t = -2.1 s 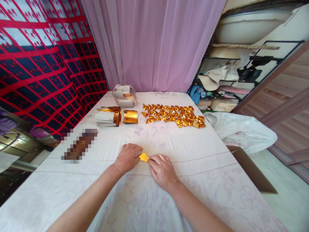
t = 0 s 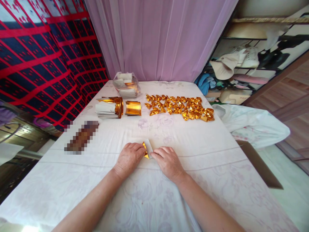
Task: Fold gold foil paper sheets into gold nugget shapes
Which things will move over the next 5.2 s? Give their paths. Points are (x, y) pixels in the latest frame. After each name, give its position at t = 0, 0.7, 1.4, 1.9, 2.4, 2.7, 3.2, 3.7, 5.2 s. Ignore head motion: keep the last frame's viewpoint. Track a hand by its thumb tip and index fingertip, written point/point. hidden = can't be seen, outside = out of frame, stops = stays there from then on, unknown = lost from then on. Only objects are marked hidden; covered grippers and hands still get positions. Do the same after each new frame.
left hand: (144, 153)/(146, 152) (146, 156)/(147, 156) (147, 157)/(147, 156) (147, 157)/(147, 156) (148, 156)/(147, 156) (148, 157)/(147, 156) (148, 157)/(147, 156) (148, 157)/(147, 156) (137, 156)/(146, 151)
right hand: (154, 156)/(149, 155) (151, 155)/(151, 157) (151, 153)/(151, 155) (151, 153)/(151, 153) (151, 152)/(151, 154) (150, 152)/(151, 154) (150, 153)/(151, 154) (152, 151)/(151, 152) (159, 149)/(151, 144)

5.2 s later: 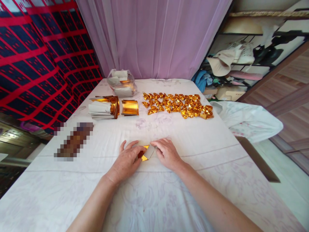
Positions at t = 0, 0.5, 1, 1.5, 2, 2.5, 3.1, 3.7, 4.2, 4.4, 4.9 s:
left hand: (136, 159)/(146, 152) (138, 156)/(148, 155) (139, 154)/(146, 152) (144, 165)/(148, 160) (139, 163)/(143, 159) (141, 163)/(147, 156) (143, 167)/(150, 157) stops
right hand: (158, 149)/(150, 145) (156, 150)/(150, 150) (151, 157)/(149, 158) (152, 156)/(150, 158) (151, 155)/(150, 156) (150, 154)/(149, 155) (153, 153)/(150, 154) (155, 153)/(150, 153) (153, 152)/(151, 154) stops

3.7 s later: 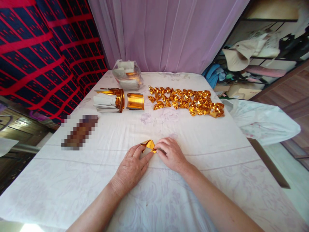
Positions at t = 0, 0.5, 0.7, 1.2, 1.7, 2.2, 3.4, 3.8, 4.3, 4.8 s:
left hand: (147, 161)/(154, 153) (147, 162)/(154, 153) (147, 161)/(154, 153) (146, 161)/(154, 153) (145, 162)/(151, 155) (145, 161)/(150, 155) (140, 149)/(142, 149) (141, 148)/(144, 147) (144, 151)/(143, 151) (144, 151)/(144, 151)
right hand: (159, 150)/(154, 149) (157, 148)/(155, 149) (157, 149)/(155, 149) (156, 150)/(154, 149) (159, 150)/(154, 149) (154, 152)/(155, 149) (154, 154)/(152, 152) (154, 156)/(152, 152) (155, 150)/(155, 151) (155, 148)/(154, 151)

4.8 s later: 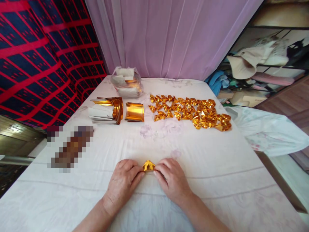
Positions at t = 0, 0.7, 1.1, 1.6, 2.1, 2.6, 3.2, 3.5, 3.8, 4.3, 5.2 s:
folded gold foil nugget: (149, 166) (149, 166) (148, 164) (148, 163) (148, 162) (148, 163) (147, 163) (147, 162) (148, 161) (152, 162) (154, 161)
left hand: (143, 171)/(143, 170) (141, 168)/(142, 168) (139, 169)/(147, 163) (147, 163)/(145, 163) (143, 163)/(145, 162) (140, 163)/(145, 161) (142, 167)/(146, 162) (141, 166)/(145, 161) (141, 163)/(142, 163) (145, 164)/(145, 163) (144, 161)/(144, 163)
right hand: (156, 168)/(155, 171) (157, 164)/(156, 169) (157, 168)/(152, 164) (150, 161)/(154, 164) (155, 155)/(155, 157) (156, 163)/(154, 162) (155, 167)/(149, 161) (154, 165)/(150, 161) (156, 164)/(152, 161) (160, 163)/(154, 162) (162, 162)/(160, 165)

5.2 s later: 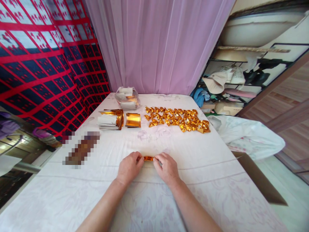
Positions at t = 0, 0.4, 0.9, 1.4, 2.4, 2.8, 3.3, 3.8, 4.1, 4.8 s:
folded gold foil nugget: (149, 159) (150, 158) (151, 158) (150, 158) (150, 158) (150, 158) (162, 138) (178, 127) (180, 128) (181, 128)
left hand: (141, 158)/(141, 160) (143, 159)/(142, 162) (144, 158)/(145, 162) (143, 156)/(144, 161) (145, 158)/(144, 162) (144, 156)/(144, 162) (144, 148)/(143, 152) (141, 147)/(140, 154) (142, 147)/(139, 154) (132, 140)/(134, 149)
right hand: (155, 158)/(154, 161) (157, 158)/(155, 163) (157, 157)/(155, 163) (156, 157)/(156, 163) (156, 158)/(156, 164) (155, 157)/(155, 164) (168, 141)/(168, 146) (183, 131)/(182, 133) (181, 133)/(180, 135) (163, 136)/(164, 140)

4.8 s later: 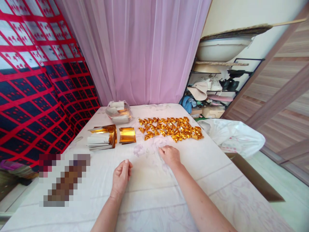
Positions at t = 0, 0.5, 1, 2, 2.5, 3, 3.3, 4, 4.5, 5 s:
gold foil sheet with white back: (127, 135) (127, 135) (128, 136) (149, 163) (149, 157) (150, 166) (145, 165) (152, 175) stops
left hand: (128, 159)/(131, 168) (126, 158)/(130, 167) (125, 158)/(129, 167) (128, 162)/(130, 158) (150, 174)/(148, 166) (139, 170)/(143, 166) (150, 176)/(151, 170) (144, 180)/(147, 178) (145, 175)/(145, 169) (145, 176)/(147, 170)
right hand: (160, 148)/(162, 152) (134, 143)/(133, 140) (132, 144)/(133, 146) (160, 152)/(157, 152) (161, 155)/(160, 156) (164, 170)/(158, 164) (156, 170)/(154, 172) (156, 171)/(156, 175) (155, 172)/(157, 175) (156, 172)/(153, 163)

